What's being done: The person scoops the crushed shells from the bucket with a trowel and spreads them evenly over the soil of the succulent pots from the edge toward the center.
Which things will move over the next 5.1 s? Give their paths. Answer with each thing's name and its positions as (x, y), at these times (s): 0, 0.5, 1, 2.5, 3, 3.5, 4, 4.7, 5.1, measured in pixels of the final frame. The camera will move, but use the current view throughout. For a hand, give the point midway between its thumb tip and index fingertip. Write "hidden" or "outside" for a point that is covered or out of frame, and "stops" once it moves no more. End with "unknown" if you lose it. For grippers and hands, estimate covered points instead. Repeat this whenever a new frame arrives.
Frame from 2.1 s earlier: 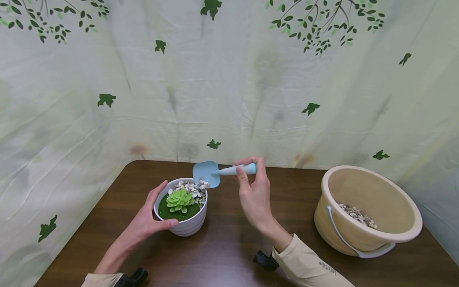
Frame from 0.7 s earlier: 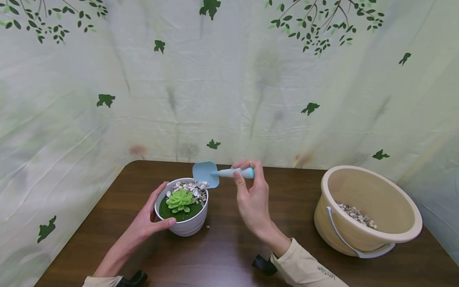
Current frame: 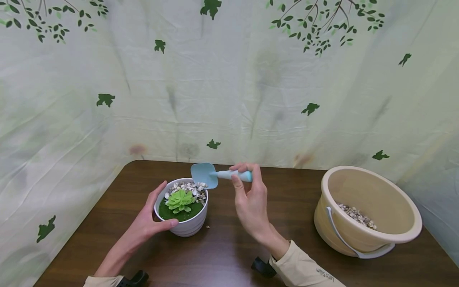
light blue trowel: (218, 175) (218, 175) (218, 174) (231, 172) (251, 170) (266, 172) (284, 171) (318, 167) (338, 167)
left hand: (166, 200) (165, 199) (165, 199) (162, 203) (149, 221) (161, 245) (190, 248) (227, 237) (243, 226)
right hand: (228, 174) (227, 177) (230, 178) (249, 172) (272, 166) (289, 165) (310, 162) (351, 156) (374, 154)

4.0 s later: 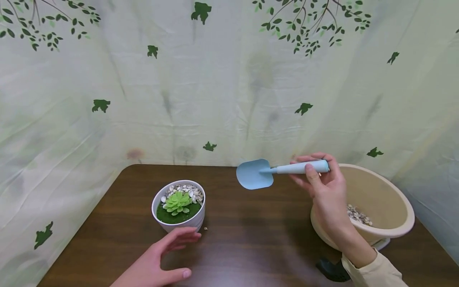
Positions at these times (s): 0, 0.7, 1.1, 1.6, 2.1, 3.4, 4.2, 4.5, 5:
light blue trowel: (277, 170) (309, 166) (329, 165) (362, 163) (382, 169) (356, 192) (355, 198) stops
left hand: (187, 249) (223, 236) (239, 225) (259, 218) (282, 205) (325, 190) stops
right hand: (301, 161) (340, 154) (363, 151) (403, 146) (415, 148) (358, 172) (353, 174) stops

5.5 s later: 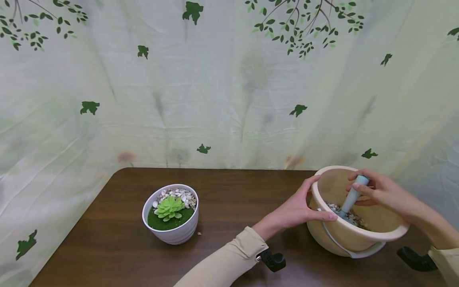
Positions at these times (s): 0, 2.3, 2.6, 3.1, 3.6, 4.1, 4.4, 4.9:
light blue trowel: (348, 205) (373, 184) (369, 183) (353, 181) (336, 178) (319, 176) (310, 179) (302, 179)
left hand: (319, 193) (318, 193) (308, 196) (287, 206) (266, 213) (248, 227) (234, 233) (206, 247)
right hand: (343, 183) (405, 177) (403, 177) unknown

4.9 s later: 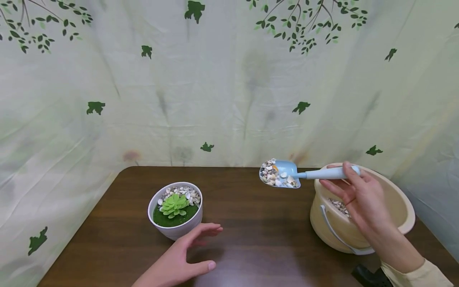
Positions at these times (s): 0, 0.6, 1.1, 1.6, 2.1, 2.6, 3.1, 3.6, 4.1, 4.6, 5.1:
light blue trowel: (305, 175) (291, 177) (275, 187) (258, 194) (246, 197) (235, 194) (228, 193) (225, 189) (223, 187) stops
left hand: (210, 243) (163, 252) (144, 237) (146, 219) (152, 209) (159, 204) stops
right hand: (337, 168) (322, 169) (305, 177) (287, 181) (272, 184) (258, 183) (251, 182) (247, 178) (243, 176) stops

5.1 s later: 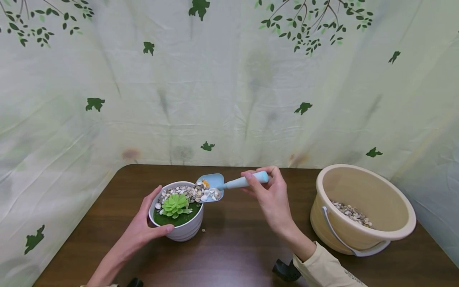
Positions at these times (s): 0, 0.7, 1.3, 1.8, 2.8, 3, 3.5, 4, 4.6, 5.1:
right hand: (245, 174) (243, 174) (242, 174) (242, 174) (240, 175) (239, 175) (237, 175) (235, 176) stops

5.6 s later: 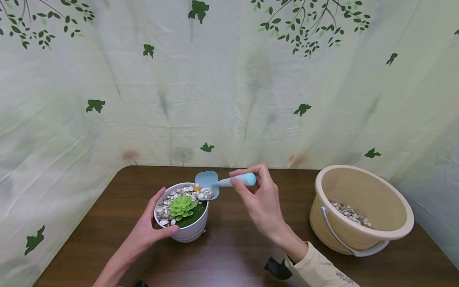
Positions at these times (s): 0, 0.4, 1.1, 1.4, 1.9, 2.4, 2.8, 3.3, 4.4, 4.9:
light blue trowel: (219, 183) (220, 183) (219, 182) (217, 182) (215, 181) (215, 179) (219, 176) (231, 174) (258, 179) (279, 181)
left hand: (165, 206) (167, 206) (166, 205) (167, 205) (166, 205) (166, 205) (166, 205) (160, 208) (144, 251) (171, 260)
right hand: (230, 179) (230, 180) (229, 183) (229, 184) (228, 184) (230, 184) (236, 181) (251, 174) (282, 175) (305, 172)

